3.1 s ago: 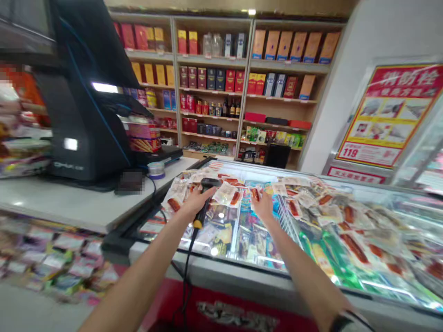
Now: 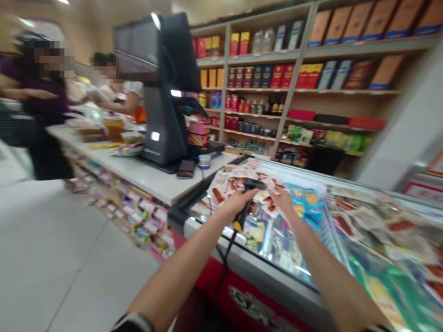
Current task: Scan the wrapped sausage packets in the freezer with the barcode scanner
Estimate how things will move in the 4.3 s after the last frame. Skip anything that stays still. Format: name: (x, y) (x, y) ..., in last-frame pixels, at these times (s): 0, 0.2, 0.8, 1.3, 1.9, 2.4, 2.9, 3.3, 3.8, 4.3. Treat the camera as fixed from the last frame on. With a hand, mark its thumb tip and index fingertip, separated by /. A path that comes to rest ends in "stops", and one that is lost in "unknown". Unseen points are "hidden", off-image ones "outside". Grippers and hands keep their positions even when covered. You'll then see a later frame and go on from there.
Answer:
black and yellow barcode scanner: (248, 197) (259, 199) (275, 203) (281, 210) (290, 211) (293, 209) (254, 190) (238, 188) (272, 197) (278, 200)
wrapped red sausage packet: hidden hidden (325, 212) (323, 210) (322, 207) (321, 206) (306, 196) (268, 183) hidden hidden
white-backed sausage packet: hidden hidden hidden hidden hidden hidden hidden hidden (365, 213) (332, 211)
left hand: (260, 191)/(256, 199) (270, 192)/(265, 201) (290, 198)/(282, 207) (299, 205)/(289, 215) (305, 206)/(296, 216) (309, 205)/(299, 216) (266, 183)/(259, 190) (249, 182)/(244, 191) (285, 192)/(276, 200) (291, 195)/(282, 203)
right hand: (272, 192)/(272, 188) (302, 197)/(304, 193) (326, 218)/(328, 209) (322, 213)/(327, 205) (321, 212)/(328, 205) (319, 209)/(328, 203) (302, 198)/(310, 194) (270, 180)/(275, 178) (358, 217)/(366, 215) (327, 218)/(324, 220)

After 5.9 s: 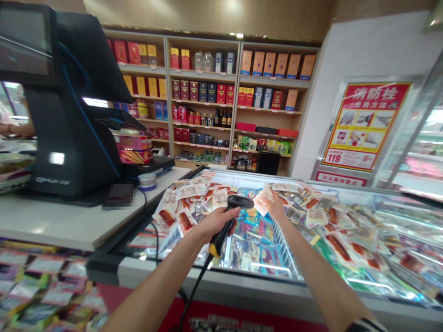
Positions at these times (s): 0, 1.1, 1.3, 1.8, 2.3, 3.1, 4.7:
black and yellow barcode scanner: (231, 216) (179, 208) (185, 208) (227, 209) (224, 211) (220, 213) (229, 214)
white-backed sausage packet: (263, 200) (228, 199) (222, 199) hidden hidden hidden hidden
clear sausage packet: hidden hidden hidden (291, 213) (273, 202) (256, 196) hidden
left hand: (240, 208)/(237, 219) (191, 198)/(187, 208) (196, 199)/(192, 208) (238, 202)/(233, 212) (235, 204)/(230, 212) (232, 207)/(227, 218) (239, 207)/(235, 217)

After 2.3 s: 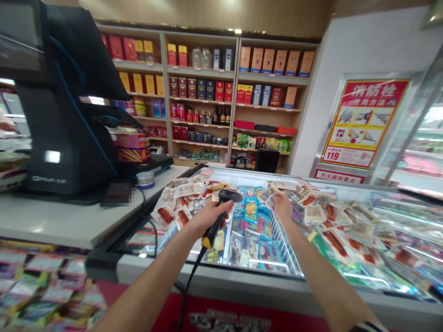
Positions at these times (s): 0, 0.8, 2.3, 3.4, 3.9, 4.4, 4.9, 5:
black and yellow barcode scanner: (222, 208) (218, 211) (227, 211) (214, 207) (216, 203) (184, 202) (195, 203) (199, 204)
clear sausage packet: (271, 199) (255, 193) hidden hidden hidden hidden hidden hidden
small clear snack packet: hidden hidden (294, 214) (255, 194) (251, 193) (235, 189) (219, 186) (219, 186)
left hand: (233, 202)/(228, 210) (230, 204)/(225, 216) (237, 205)/(234, 214) (225, 197)/(222, 207) (226, 193)/(224, 203) (194, 192)/(192, 203) (204, 194)/(201, 204) (207, 195)/(204, 204)
right hand: (277, 198)/(275, 195) (262, 195)/(261, 191) (292, 224)/(297, 219) (253, 198)/(258, 189) (248, 197)/(256, 186) unknown

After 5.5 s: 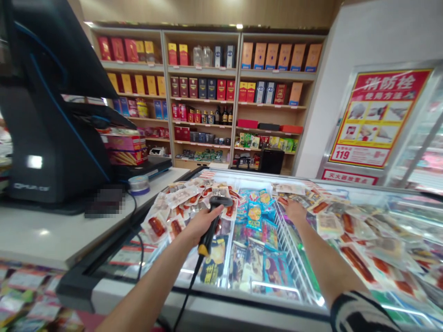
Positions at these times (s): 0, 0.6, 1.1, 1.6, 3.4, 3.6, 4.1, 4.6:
black and yellow barcode scanner: (215, 215) (214, 220) (213, 223) (219, 224) (225, 211) (227, 221) (226, 227) (189, 220)
wrapped red sausage packet: (284, 202) (264, 209) (260, 210) (259, 209) hidden hidden hidden hidden
long white-backed sausage packet: (289, 189) (289, 189) (289, 189) (289, 189) (282, 190) (273, 195) (265, 202) hidden
left hand: (223, 206)/(220, 217) (226, 209)/(222, 221) (226, 212)/(222, 224) (232, 212)/(227, 224) (234, 203)/(231, 214) (237, 211)/(235, 222) (236, 215)/(232, 226) (202, 208)/(198, 219)
right hand: (283, 202)/(286, 202) (263, 213)/(264, 202) (258, 214)/(261, 203) (258, 213)/(260, 202) (287, 192)/(287, 192) (280, 199)/(281, 198) (274, 204)/(273, 203) unknown

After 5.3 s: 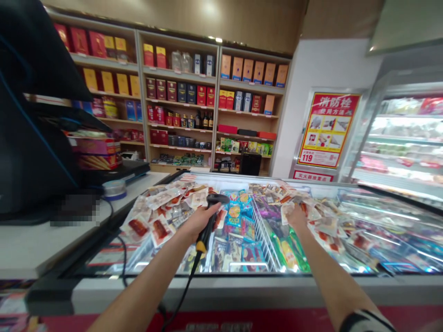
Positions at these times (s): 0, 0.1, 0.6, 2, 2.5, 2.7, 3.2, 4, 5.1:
black and yellow barcode scanner: (211, 213) (211, 211) (192, 215) (170, 209) (185, 211) (206, 213) (211, 214) (188, 217) (158, 215)
pale square snack packet: (288, 213) (287, 210) (238, 204) hidden hidden hidden hidden hidden hidden
small red sausage packet: hidden hidden hidden hidden hidden hidden (272, 214) (228, 203) (206, 197)
left hand: (222, 204)/(219, 214) (222, 202)/(219, 214) (203, 205)/(200, 214) (180, 198)/(180, 209) (194, 202)/(193, 213) (214, 203)/(213, 213) (221, 204)/(219, 215) (197, 207)/(196, 218) (169, 203)/(167, 216)
right hand: (287, 213)/(291, 207) (287, 211)/(288, 205) (243, 210)/(244, 201) unknown

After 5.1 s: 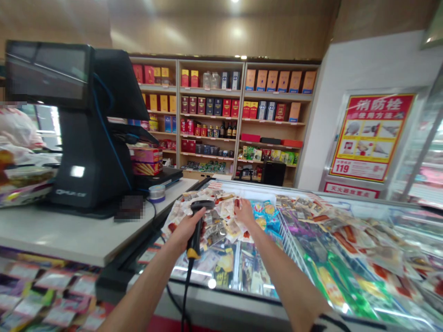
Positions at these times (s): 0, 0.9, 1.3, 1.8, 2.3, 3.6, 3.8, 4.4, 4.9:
black and yellow barcode scanner: (198, 219) (236, 215) (237, 219) (232, 218) (223, 218) (236, 207) (240, 213) (230, 224) (231, 224)
small clear snack packet: hidden (299, 214) (281, 210) (263, 209) (243, 219) hidden hidden hidden hidden
small clear snack packet: hidden hidden hidden hidden hidden (281, 202) (284, 208) (289, 220) (267, 213)
left hand: (207, 209)/(205, 221) (243, 206)/(241, 216) (244, 209)/(243, 219) (240, 208)/(239, 219) (230, 208)/(228, 218) (241, 203)/(240, 213) (246, 203)/(245, 213) (238, 213)/(236, 224) (239, 213)/(237, 224)
right hand: (238, 206)/(237, 200) (301, 214)/(303, 214) (280, 215)/(278, 214) (263, 216)/(261, 215) (242, 221)/(252, 210) (276, 201)/(278, 199) (278, 211)/(277, 207) (284, 228)/(288, 221) (264, 219)/(266, 213)

